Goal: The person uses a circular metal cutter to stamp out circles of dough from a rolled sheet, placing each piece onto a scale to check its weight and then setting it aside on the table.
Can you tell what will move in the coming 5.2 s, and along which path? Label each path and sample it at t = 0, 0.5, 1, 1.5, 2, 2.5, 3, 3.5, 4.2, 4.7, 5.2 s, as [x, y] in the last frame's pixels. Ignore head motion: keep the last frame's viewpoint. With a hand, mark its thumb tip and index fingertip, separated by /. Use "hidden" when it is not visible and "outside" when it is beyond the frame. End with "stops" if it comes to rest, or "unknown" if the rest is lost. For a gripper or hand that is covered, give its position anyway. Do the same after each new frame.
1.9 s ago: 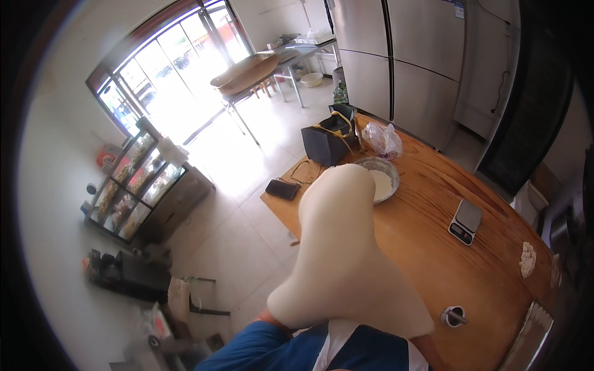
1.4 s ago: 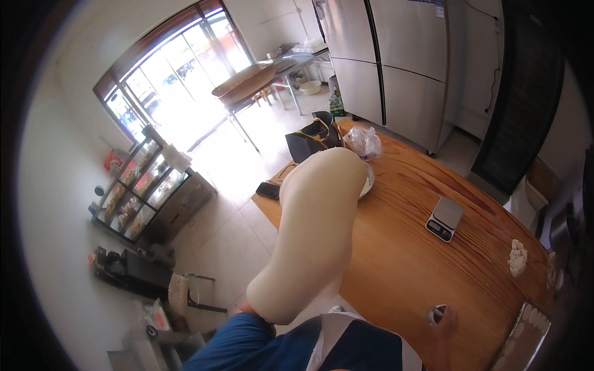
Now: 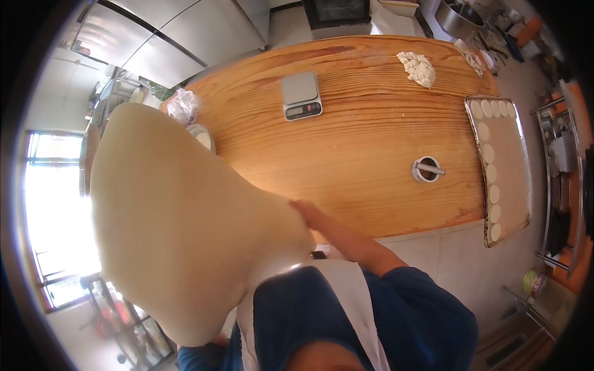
rolled dough sheet: [190, 227] [309, 182] [310, 183] [318, 183] [312, 185] stops
left hand: [177, 215]/[172, 195] [210, 213]/[224, 203] [229, 226]/[231, 220] [242, 227]/[239, 225] [272, 205]/[255, 190] [261, 189]/[249, 170] [257, 193]/[245, 174] [234, 220]/[221, 206] stops
right hand: [289, 200]/[287, 208] [400, 181]/[412, 174] [399, 189]/[406, 189] [275, 194]/[278, 168] [327, 181]/[333, 157] [267, 209]/[263, 181] [358, 164]/[377, 143] [241, 193]/[237, 165] [221, 145]/[221, 143] [334, 165]/[332, 154] [326, 191]/[325, 167]

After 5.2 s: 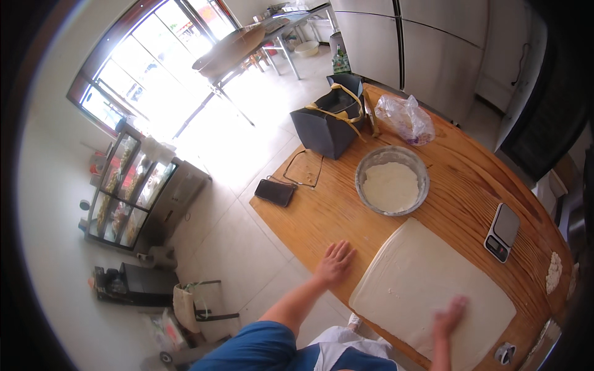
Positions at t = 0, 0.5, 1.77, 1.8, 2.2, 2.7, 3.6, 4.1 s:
circular metal cutter: [505, 353] [505, 353] [505, 353] [505, 353] [505, 353] [500, 350] [416, 236] [415, 239]
left hand: [348, 267]/[352, 250] [345, 268]/[349, 250] [393, 278]/[391, 254] [398, 272]/[396, 248] [442, 356]/[460, 343] [408, 262]/[413, 236] [372, 256]/[374, 240] [372, 258]/[374, 241]
right hand: [437, 313]/[457, 297] [409, 260]/[427, 237] [447, 298]/[466, 284] [464, 295]/[483, 284] [431, 366]/[451, 353] [492, 357]/[503, 348] [408, 243]/[424, 234] [410, 252]/[415, 239]

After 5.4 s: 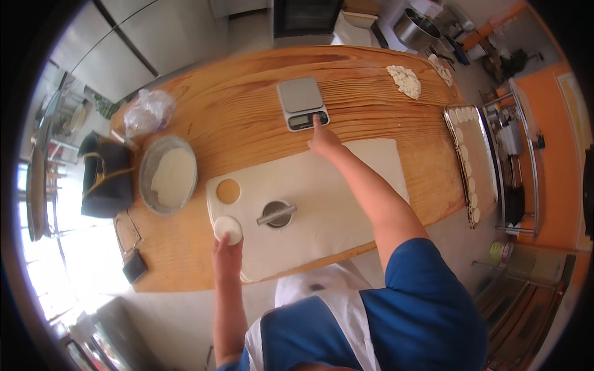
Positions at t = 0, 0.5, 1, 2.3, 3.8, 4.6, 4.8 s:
round dough piece: [227, 230] [239, 210] [279, 198] [316, 158] [306, 108] [300, 106] [299, 106]
left hand: [223, 235]/[224, 224] [235, 216]/[236, 203] [271, 195]/[276, 187] [200, 234]/[184, 243] [188, 243]/[173, 250] stops
right hand: [311, 142]/[317, 118] [311, 127]/[309, 124] [297, 179]/[277, 188] [318, 153]/[314, 150] [340, 125]/[344, 110] [288, 113]/[288, 98] [293, 112]/[299, 91]

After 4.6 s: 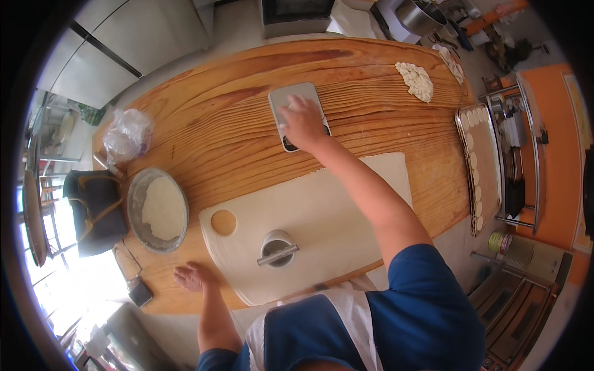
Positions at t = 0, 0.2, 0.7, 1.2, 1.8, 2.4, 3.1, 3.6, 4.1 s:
circular metal cutter: [278, 249] [278, 249] [278, 249] [278, 249] [278, 249] [240, 251] [243, 245] [252, 285] [277, 264]
round dough piece: [296, 112] [295, 113] [307, 118] [374, 109] [372, 117] stops
left hand: [187, 264]/[173, 270] [187, 264]/[174, 270] [188, 262]/[175, 269] [190, 262]/[176, 269] [191, 262]/[177, 269] [195, 253]/[179, 262] [201, 251]/[183, 261] [218, 272]/[227, 256] [225, 255]/[228, 243]
right hand: [283, 124]/[281, 106] [288, 120]/[294, 95] [301, 123]/[309, 105] [382, 101]/[381, 103] [305, 210]/[296, 194] [249, 264]/[250, 242] [257, 255]/[248, 244] [261, 301]/[264, 286] [276, 272]/[276, 257]

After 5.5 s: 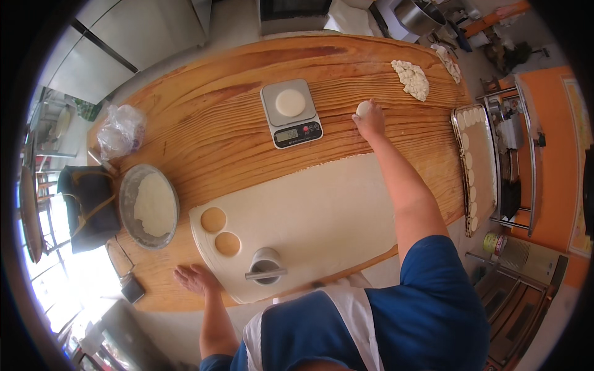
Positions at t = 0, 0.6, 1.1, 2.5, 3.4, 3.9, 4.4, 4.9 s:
circular metal cutter: [265, 267] [265, 267] [265, 267] [244, 268] [245, 264] [246, 290] [334, 257] [362, 240]
round dough piece: [291, 102] [292, 102] [353, 89] stops
round dough piece: hidden hidden hidden hidden hidden hidden [278, 194] [272, 99]
right hand: [353, 117]/[371, 101] [297, 105]/[311, 90] [347, 101]/[364, 89] [250, 277]/[249, 257] [256, 274]/[248, 261] [257, 306]/[262, 291] [330, 272]/[343, 256] [357, 256]/[367, 242]

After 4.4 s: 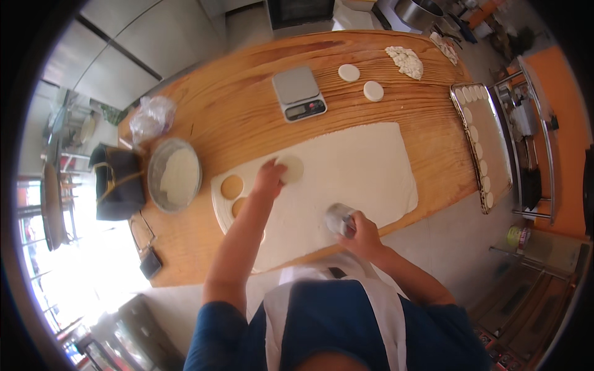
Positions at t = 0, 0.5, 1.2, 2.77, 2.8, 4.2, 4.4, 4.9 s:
circular metal cutter: [341, 220] [367, 208] [372, 201] [269, 253] [270, 253] [260, 172] [262, 172] [275, 196]
round dough piece: [290, 169] [283, 90] [284, 92] [343, 94] stops
left hand: [283, 165]/[285, 158] [260, 97]/[257, 90] [282, 91]/[268, 81] [231, 252]/[219, 238] [231, 252]/[220, 237] [231, 258]/[220, 244] stops
right hand: [338, 237]/[350, 222] [365, 223]/[375, 211] [370, 218]/[379, 204] [272, 264]/[273, 248] [273, 264]/[273, 248] [267, 182]/[260, 164] [262, 183]/[266, 162] [274, 205]/[280, 187]

